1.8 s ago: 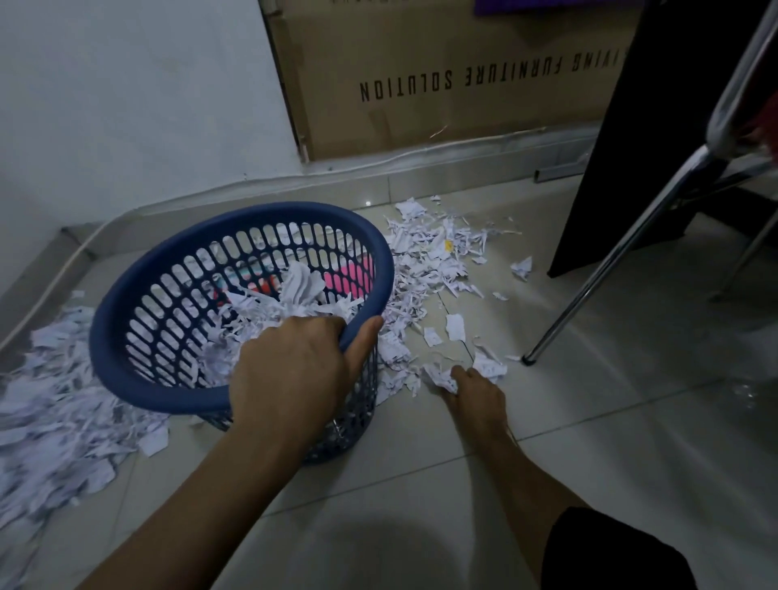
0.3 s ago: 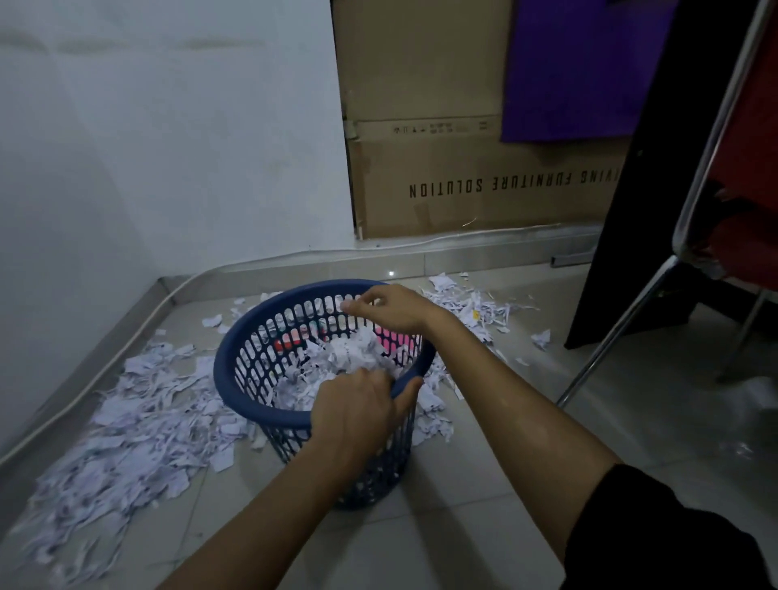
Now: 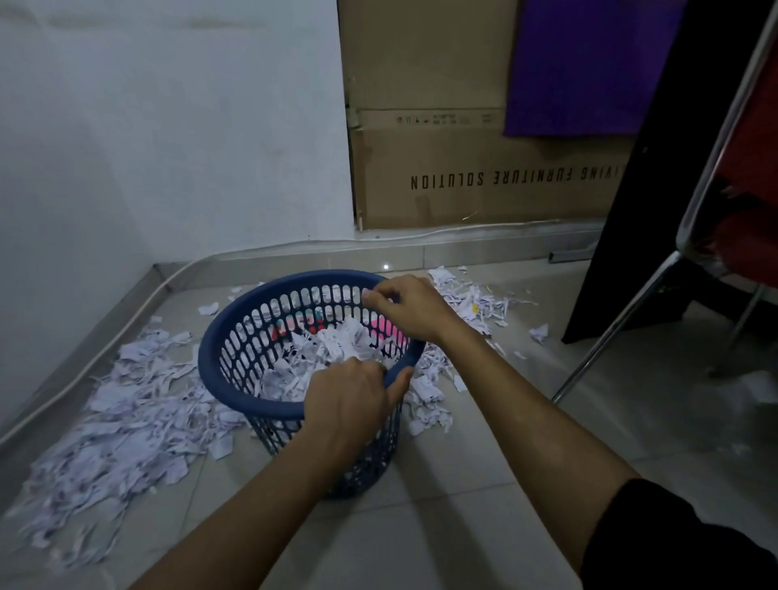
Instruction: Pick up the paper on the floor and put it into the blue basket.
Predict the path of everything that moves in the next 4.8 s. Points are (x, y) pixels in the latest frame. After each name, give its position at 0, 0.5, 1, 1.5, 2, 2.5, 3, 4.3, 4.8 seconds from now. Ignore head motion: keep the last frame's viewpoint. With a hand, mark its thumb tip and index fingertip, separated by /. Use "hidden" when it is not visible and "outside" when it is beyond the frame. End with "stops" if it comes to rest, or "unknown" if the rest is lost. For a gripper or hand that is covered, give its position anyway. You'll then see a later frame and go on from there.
blue plastic basket: (311, 361) (273, 351) (306, 342) (312, 331) (316, 335) (308, 340) (302, 345) (324, 330) (318, 330)
bunch of long white paper strips: (424, 392) (424, 392) (424, 392) (424, 392) (433, 390) (430, 246) (311, 274) hidden hidden
few small white paper pieces: (481, 374) (481, 374) (481, 374) (481, 374) (481, 374) (481, 374) (481, 374) (481, 374) (471, 391)
left hand: (410, 363)/(367, 387) (381, 334)/(346, 358) (404, 335)/(370, 368) (403, 323)/(367, 355) (403, 330)/(364, 361) (398, 323)/(371, 345) (399, 325)/(365, 351) (406, 319)/(380, 340) (406, 319)/(380, 340)
right hand: (366, 289)/(370, 306) (406, 340)/(422, 321) (413, 407)/(435, 375) (395, 407)/(407, 389) (439, 398)/(444, 404) (431, 257)/(437, 267) (317, 266)/(325, 286) (438, 392)/(462, 364) (455, 396)/(463, 397)

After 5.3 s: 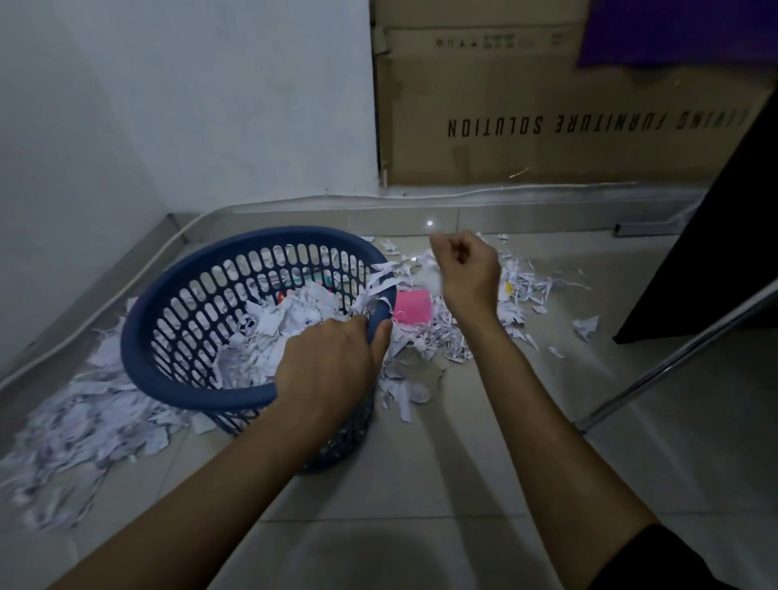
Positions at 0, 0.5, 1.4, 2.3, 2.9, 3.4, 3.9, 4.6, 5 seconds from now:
blue plastic basket: (261, 333) (259, 339) (257, 332) (263, 317) (245, 316) (237, 321) (238, 331) stops
few small white paper pieces: (459, 253) (420, 243) hidden hidden hidden hidden hidden hidden hidden
handful of torn white paper: (394, 338) (394, 338) (394, 338) (394, 338) (414, 354) (427, 273) (289, 172) hidden hidden
left hand: (390, 319)/(357, 338) (389, 317)/(358, 336) (381, 311)/(365, 305) (373, 310)/(339, 352) (355, 304)/(328, 343) (359, 302)/(335, 332) (363, 308)/(332, 341) (360, 301)/(329, 332) (358, 305)/(326, 335)
right hand: (434, 236)/(437, 258) (399, 233)/(397, 247) (427, 363)/(428, 364) (366, 366)/(380, 332) (392, 380)/(401, 371) (418, 274)/(417, 287) (296, 173)/(294, 192) (378, 281)/(376, 278) (388, 264)/(372, 305)

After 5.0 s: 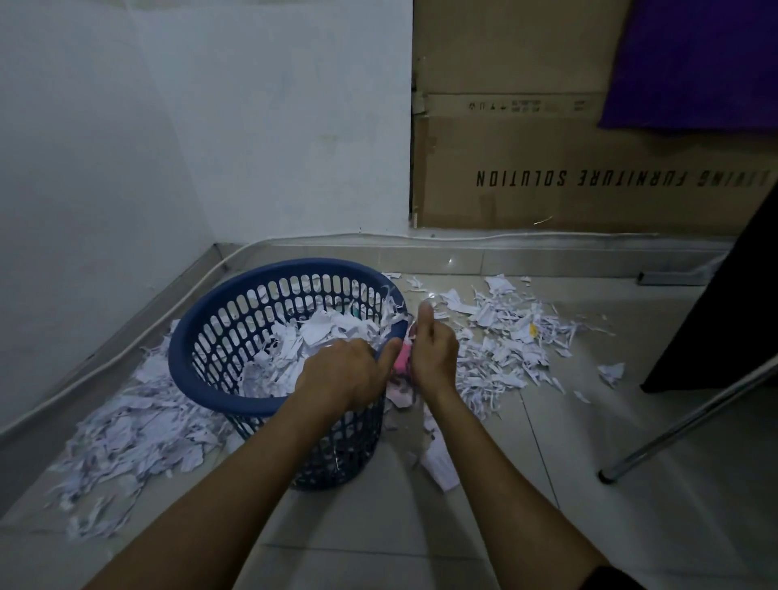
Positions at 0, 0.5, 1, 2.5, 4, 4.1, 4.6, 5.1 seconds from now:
tangle of thin white paper strips: (413, 331) (352, 250) hidden hidden hidden hidden hidden hidden
large clump of shredded white paper: hidden hidden (453, 385) (453, 385) (468, 370) (474, 360) (414, 212) (302, 311)
left hand: (400, 339)/(365, 365) (402, 339)/(362, 377) (377, 335)/(366, 338) (399, 334)/(373, 357) (398, 321)/(372, 345) (396, 322)/(370, 343) (393, 339)/(368, 360) (391, 345)/(370, 360)
right hand: (427, 303)/(410, 340) (364, 217)/(362, 258) (421, 277)/(412, 295) (433, 470)/(434, 447) (474, 378)/(476, 377) (474, 350)/(477, 353) (405, 201)/(406, 202) (309, 281)/(318, 276)

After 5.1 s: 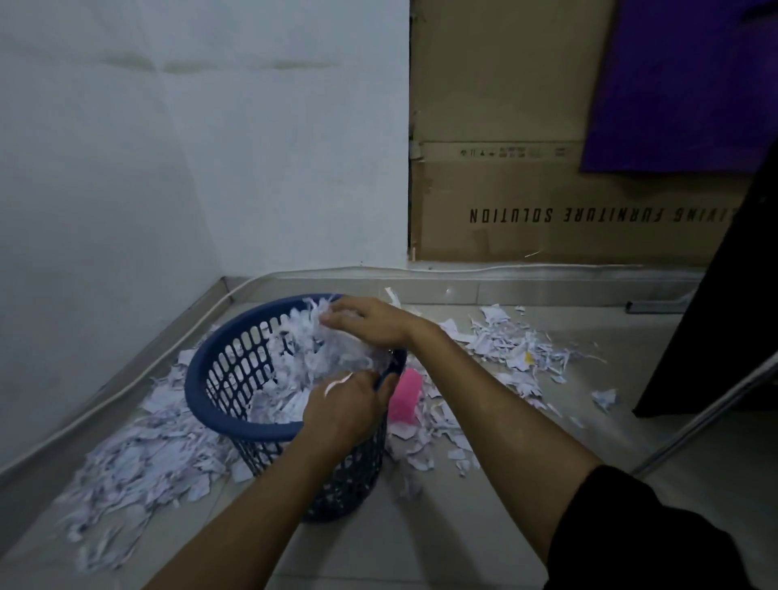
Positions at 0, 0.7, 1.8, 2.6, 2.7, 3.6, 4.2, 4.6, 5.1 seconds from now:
blue plastic basket: (297, 387) (292, 376) (295, 370) (291, 376) (291, 374) (292, 373) (289, 383) (288, 383) (293, 377)
pink plastic cup: (405, 397) (405, 397) (422, 387) (396, 398) (395, 399) (420, 299) (339, 371) (344, 348) (344, 348)
left hand: (395, 371)/(376, 386) (389, 354)/(367, 380) (389, 355)/(366, 383) (384, 362)/(358, 389) (383, 360)/(358, 390) (386, 359)/(358, 391) (358, 386)/(327, 416) (366, 386)/(335, 408) (383, 358)/(348, 390)
right hand: (322, 313)/(327, 308) (422, 400)/(426, 394) (416, 384)/(426, 397) (412, 406)/(430, 401) (402, 403)/(424, 395) (423, 311)/(444, 306) (330, 360)/(365, 353) (341, 342)/(356, 376) (416, 345)/(418, 340)

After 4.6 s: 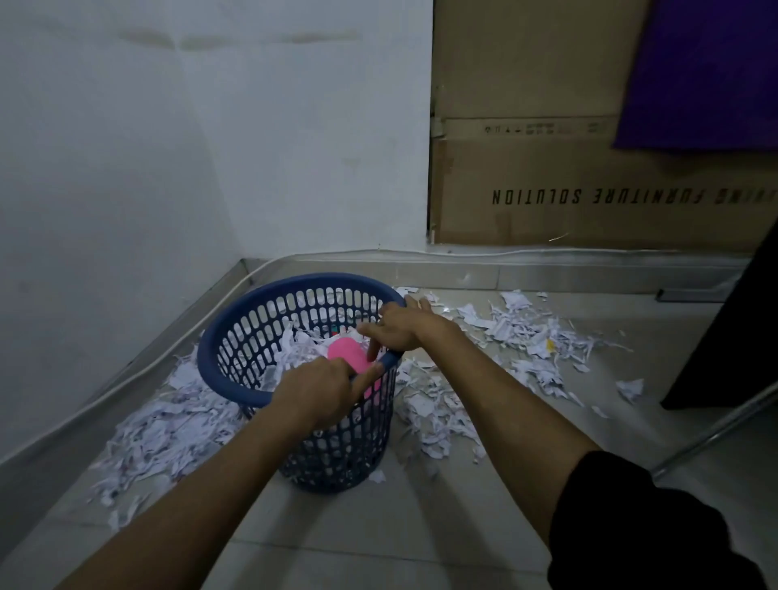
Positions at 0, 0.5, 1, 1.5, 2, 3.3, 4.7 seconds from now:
blue plastic basket: (304, 362) (309, 357) (313, 337) (312, 333) (309, 339) (294, 350) (318, 335)
small bunch of white paper shreds: hidden (445, 420) (445, 420) (439, 421) (455, 392) hidden hidden
left hand: (382, 368)/(350, 389) (400, 340)/(364, 372) (392, 325)/(357, 357) (390, 323)/(357, 355) (396, 331)/(362, 360) (394, 331)/(364, 358) (402, 321)/(371, 353)
right hand: (357, 323)/(372, 358) (433, 328)/(435, 323) (432, 440)/(471, 404) (420, 430)/(435, 426) (448, 391)/(458, 395) (399, 271)/(388, 285) (387, 452)/(417, 423)

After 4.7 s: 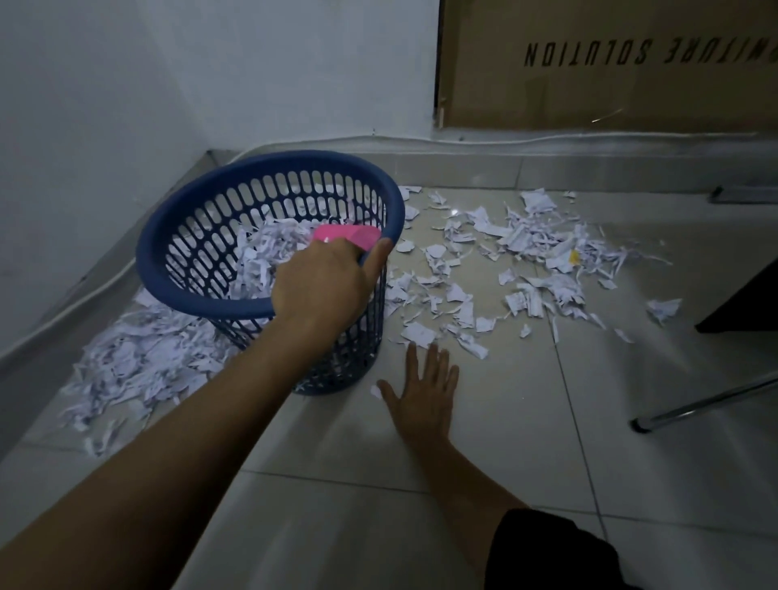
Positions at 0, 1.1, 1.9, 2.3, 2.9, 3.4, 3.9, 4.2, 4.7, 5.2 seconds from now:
blue plastic basket: (275, 255) (278, 247) (273, 256) (270, 258) (272, 257) (274, 256) (272, 258) (269, 259) (276, 254) (284, 243)
handful of white paper shreds: (440, 335) (427, 321) (420, 145) (267, 75) hidden hidden hidden hidden hidden hidden
single white paper strip: hidden hidden hidden hidden hidden (368, 211) (341, 175) (237, 207) hidden hidden
left hand: (390, 235)/(350, 278) (388, 241)/(351, 285) (389, 236)/(354, 278) (384, 240)/(354, 275) (388, 234)/(352, 274) (389, 238)/(353, 277) (385, 241)/(351, 276) (383, 240)/(351, 270) (397, 232)/(360, 259) (399, 221)/(359, 260)
right hand: (378, 380)/(414, 347) (416, 332)/(425, 332) (403, 100)/(405, 128) (252, 33)/(265, 82) (286, 122)/(304, 151) (414, 224)/(405, 233) (357, 137)/(347, 158) (258, 170)/(258, 188) (468, 254)/(471, 250) (467, 355)/(501, 333)

